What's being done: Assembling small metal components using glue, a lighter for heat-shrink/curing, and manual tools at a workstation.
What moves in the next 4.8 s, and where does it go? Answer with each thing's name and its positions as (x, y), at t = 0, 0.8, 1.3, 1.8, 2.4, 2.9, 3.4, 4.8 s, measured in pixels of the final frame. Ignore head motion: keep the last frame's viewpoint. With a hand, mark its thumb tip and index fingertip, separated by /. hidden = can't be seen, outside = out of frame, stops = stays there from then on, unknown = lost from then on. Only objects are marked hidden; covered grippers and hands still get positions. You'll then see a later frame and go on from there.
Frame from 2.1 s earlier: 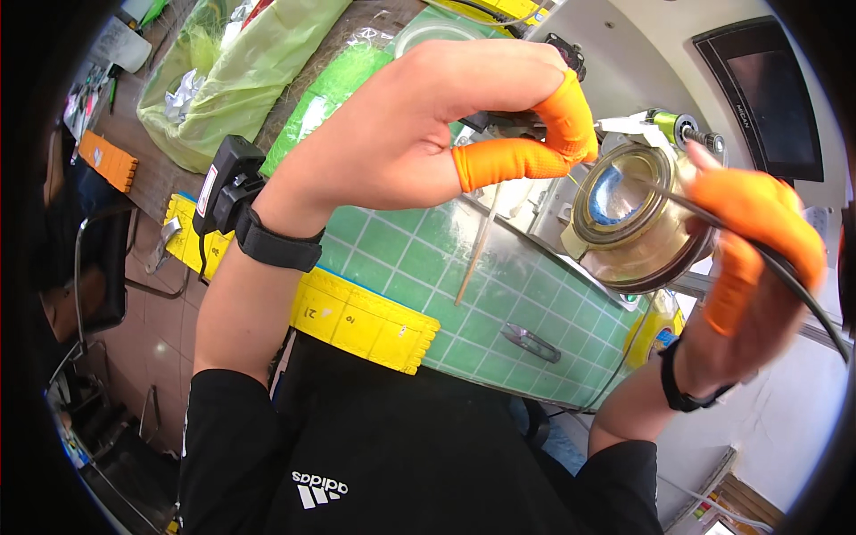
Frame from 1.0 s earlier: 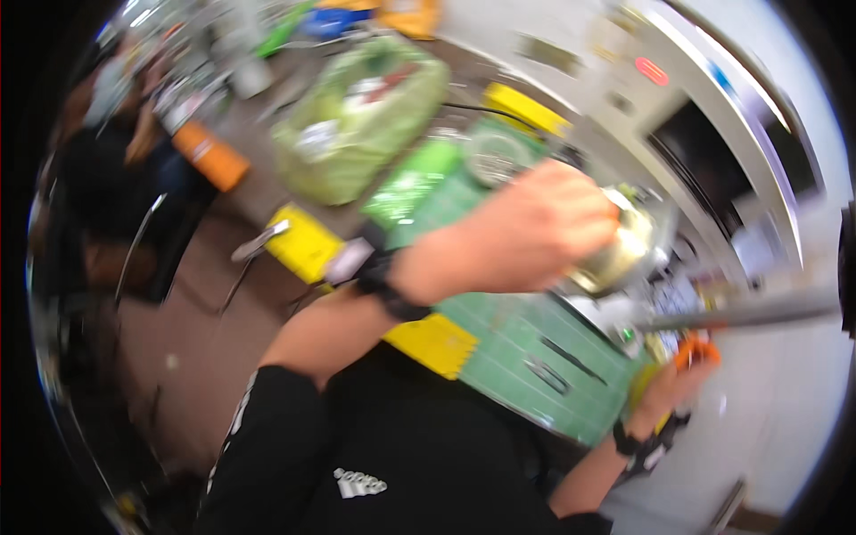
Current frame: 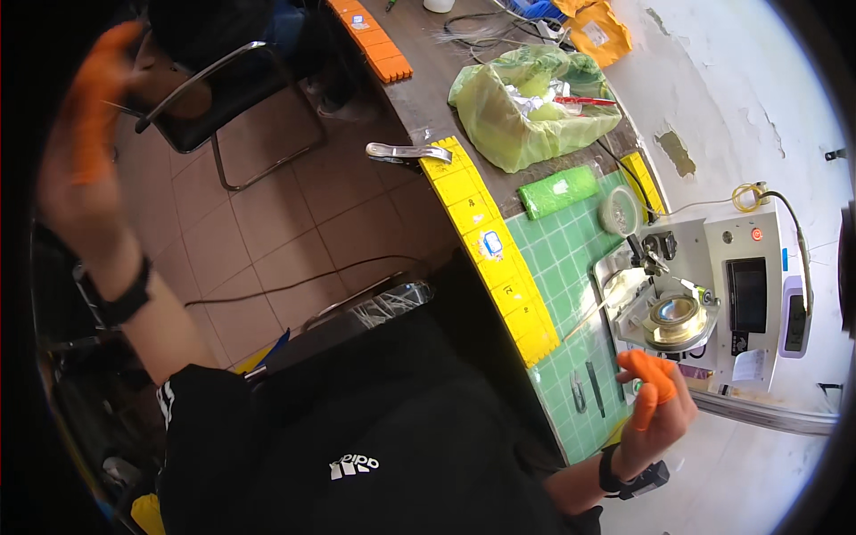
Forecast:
small metal hook with thin line: hidden (614, 446) (606, 409) hidden hidden hidden hidden hidden
left hand: (93, 124)/(94, 89) (614, 442)/(634, 436) (591, 410)/(632, 373) (491, 234)/(525, 214) (417, 206)/(432, 190) (424, 192)/(433, 181) (416, 196)/(427, 187) (491, 232)/(500, 204)
right hand: (644, 380)/(635, 356) (605, 445)/(640, 438) (596, 409)/(625, 402) (539, 358)/(576, 326) (512, 350)/(534, 291) (511, 350)/(532, 293) (509, 349)/(533, 294) (513, 340)/(543, 295)

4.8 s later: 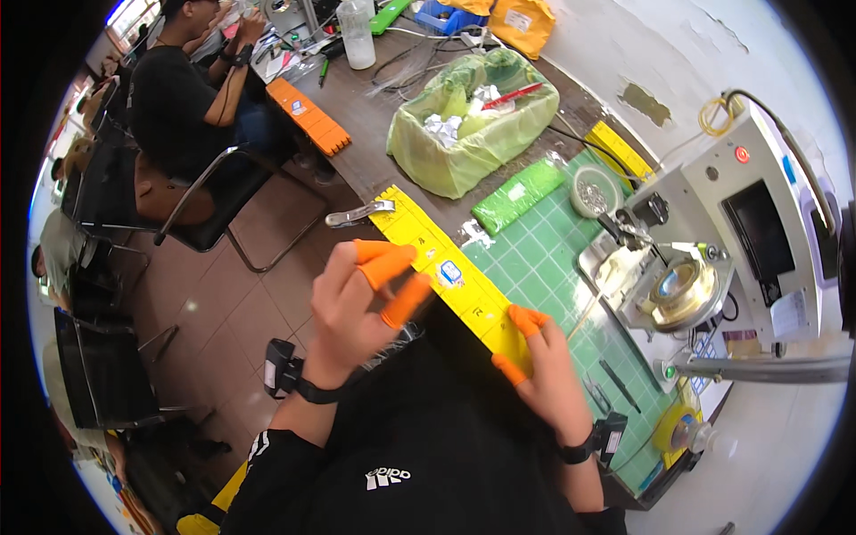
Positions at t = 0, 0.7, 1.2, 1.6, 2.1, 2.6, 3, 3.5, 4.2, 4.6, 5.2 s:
left hand: (416, 273)/(406, 248) (586, 357)/(621, 319) (609, 352)/(655, 322) (588, 367)/(605, 347) (556, 320)/(563, 296) (587, 369)/(613, 306) (579, 412)/(616, 377) (579, 418)/(618, 372) (570, 416)/(597, 402) (550, 412)/(574, 397) (575, 376)/(569, 347)
right hand: (501, 359)/(517, 309) (558, 401)/(580, 383) (594, 395)/(614, 379) (563, 404)/(564, 395) (573, 375)/(577, 363) (559, 396)/(570, 365) (535, 417)/(549, 399) (536, 421)/(551, 395) (576, 456)/(569, 415) (543, 453)/(541, 411) (585, 446)/(594, 379)

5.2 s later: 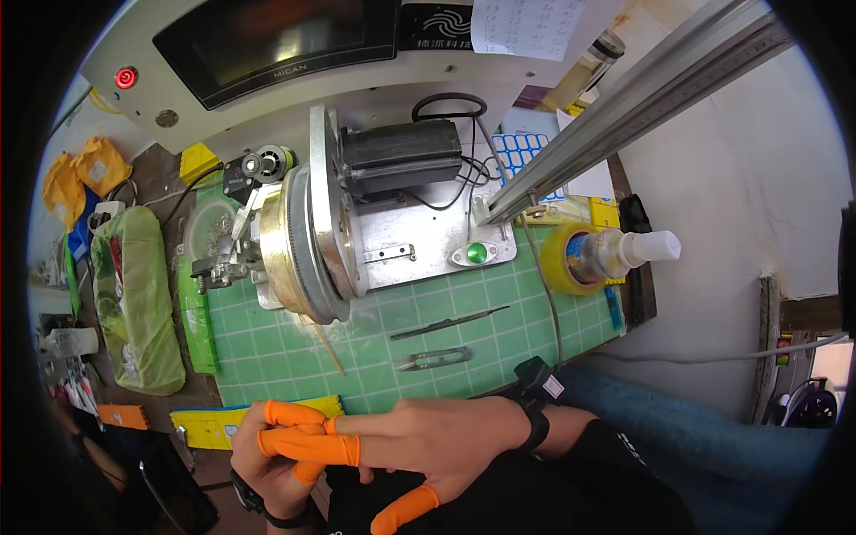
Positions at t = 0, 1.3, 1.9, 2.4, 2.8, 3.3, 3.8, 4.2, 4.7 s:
left hand: (340, 444)/(309, 426) (317, 531)/(261, 402) (375, 474)/(350, 450) (359, 488)/(359, 475) (378, 478)/(362, 460) (236, 507)/(265, 435) (265, 525)/(266, 466) (280, 528)/(250, 475) (266, 497)/(265, 447)
right hand: (385, 527)/(326, 468) (335, 459)/(329, 438) (340, 467)/(289, 421) (333, 482)/(284, 420) (345, 446)/(293, 407) (504, 430)/(470, 363) unknown

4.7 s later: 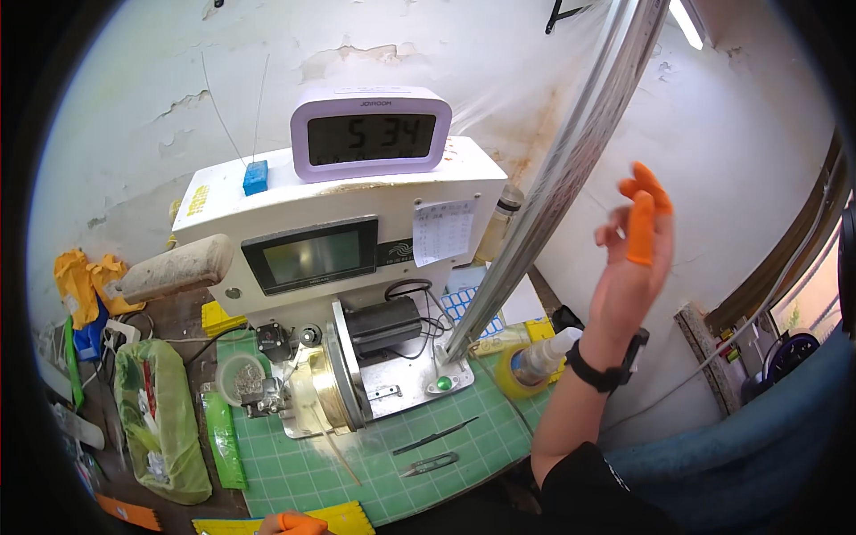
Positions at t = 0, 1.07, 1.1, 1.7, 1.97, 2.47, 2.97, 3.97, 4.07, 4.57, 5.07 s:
left hand: outside/(314, 522) (305, 527)/(295, 492) (314, 527)/(302, 489) (347, 513)/(336, 500) (328, 531)/(324, 512) outside unknown
right hand: (644, 200)/(639, 172) (543, 341)/(543, 325) (481, 410)/(484, 389) outside (372, 531)/(345, 495) outside (690, 508)/(648, 528) outside/(394, 525) outside/(392, 524) outside/(386, 524) (401, 528)/(392, 515)

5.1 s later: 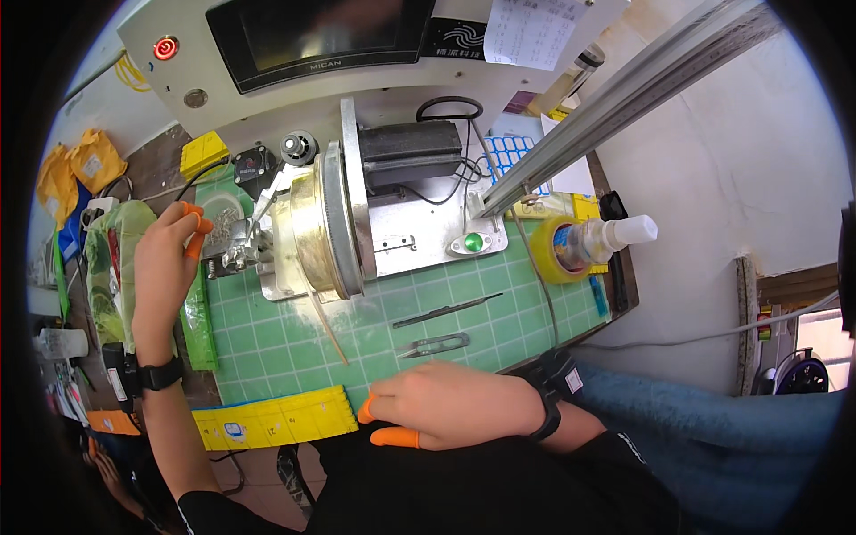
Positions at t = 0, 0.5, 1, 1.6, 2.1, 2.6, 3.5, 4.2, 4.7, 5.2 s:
small silver metal hook: hidden hidden hidden (263, 390) (253, 310) (253, 246) hidden (266, 240) (269, 241) hidden
left hand: (198, 233)/(202, 225) (195, 240)/(204, 227) (210, 312)/(178, 277) (247, 402)/(205, 374) (199, 321)/(188, 313) (237, 252)/(229, 238) (233, 280)/(220, 249) (256, 290)/(251, 263) (251, 289)/(247, 266) (228, 318)/(227, 287)
right hand: (387, 440)/(379, 420) (354, 440)/(347, 423) (312, 402)/(287, 367) (266, 391)/(260, 379) (269, 347)/(265, 325) (290, 245)/(277, 229) (270, 249)/(274, 237) (270, 249)/(274, 235) (291, 239)/(276, 236) (308, 462)/(337, 445)

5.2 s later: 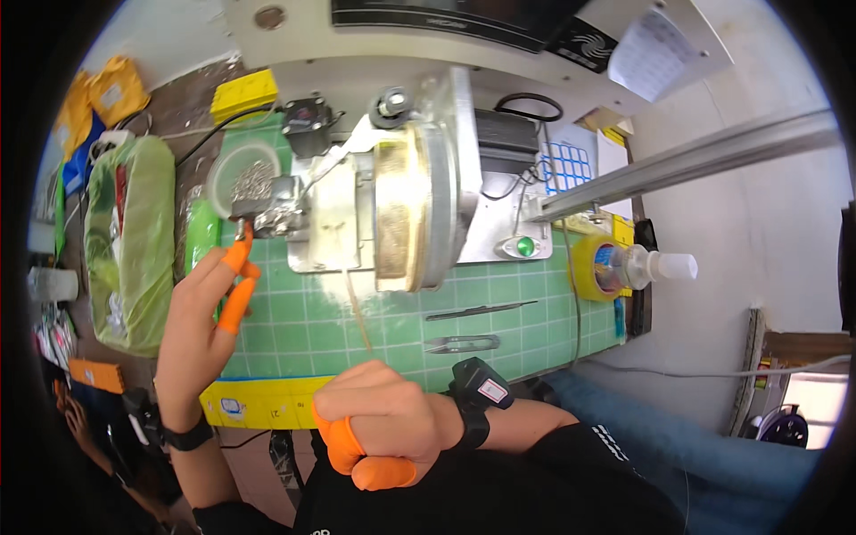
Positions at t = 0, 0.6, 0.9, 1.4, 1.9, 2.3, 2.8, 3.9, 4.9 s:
left hand: (244, 288)/(249, 253) outside/(225, 487) outside outside (165, 495)/(96, 329) (265, 237)/(258, 200) (360, 211)/(366, 197) (210, 259)/(207, 243) (236, 233)/(232, 210)
right hand: (343, 478)/(368, 455) (511, 476)/(529, 459) outside outside (553, 310)/(557, 294) (460, 206)/(456, 154) (479, 205)/(504, 154) (532, 204)/(534, 191) (578, 210)/(568, 197)

